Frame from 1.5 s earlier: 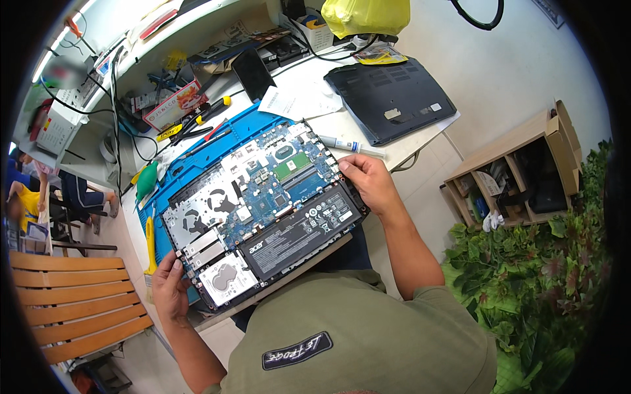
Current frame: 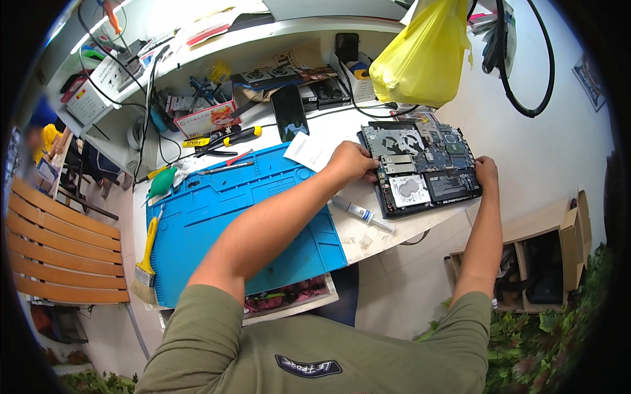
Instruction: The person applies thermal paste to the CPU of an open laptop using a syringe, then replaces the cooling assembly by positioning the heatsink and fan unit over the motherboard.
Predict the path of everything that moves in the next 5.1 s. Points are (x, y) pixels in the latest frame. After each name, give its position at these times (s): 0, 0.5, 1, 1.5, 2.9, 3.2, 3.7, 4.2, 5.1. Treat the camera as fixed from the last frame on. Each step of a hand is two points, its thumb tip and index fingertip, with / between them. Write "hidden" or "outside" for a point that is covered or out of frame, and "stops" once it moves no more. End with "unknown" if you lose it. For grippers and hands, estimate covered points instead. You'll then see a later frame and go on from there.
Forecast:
stack of flat printed packets and cardboard: (286, 76) (286, 76) (286, 76) (284, 79) (286, 75) (289, 72) (285, 54) stops
left hand: (376, 163)/(372, 163) (380, 163)/(373, 160) (312, 113)/(301, 108) (263, 76)/(251, 90) (263, 64)/(262, 66) (261, 57)/(261, 57) (233, 50)/(243, 42) (233, 42)/(238, 40) (225, 49)/(232, 41)
right hand: (477, 161)/(476, 161) (477, 162)/(477, 163) (486, 160)/(487, 153) (350, 137)/(345, 130) (317, 148)/(320, 146) (316, 148)/(317, 147) (320, 140)/(321, 137) (318, 87)/(307, 76) (313, 79)/(308, 72)

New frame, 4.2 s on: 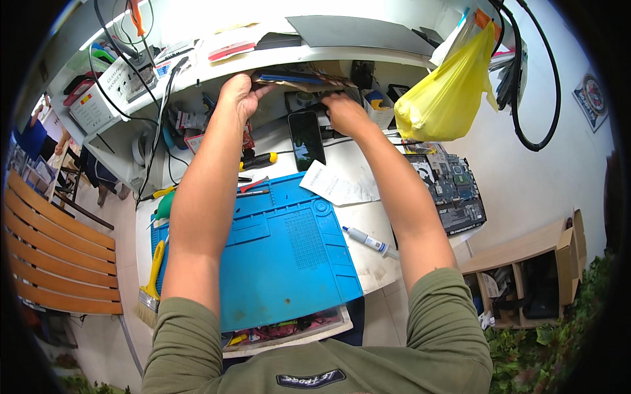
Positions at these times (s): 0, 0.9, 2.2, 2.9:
stack of flat printed packets and cardboard: (299, 79) (298, 81) (281, 88) (304, 102)
thin dark flat panel: (311, 101) (309, 99) (334, 104) (341, 116)
left hand: (252, 61)/(257, 58) (243, 67)/(250, 58) (242, 81)/(249, 76) (278, 87)/(280, 85)
right hand: (333, 114)/(323, 102) (329, 106)/(324, 97) (348, 125)/(341, 106) (358, 176)/(354, 151)

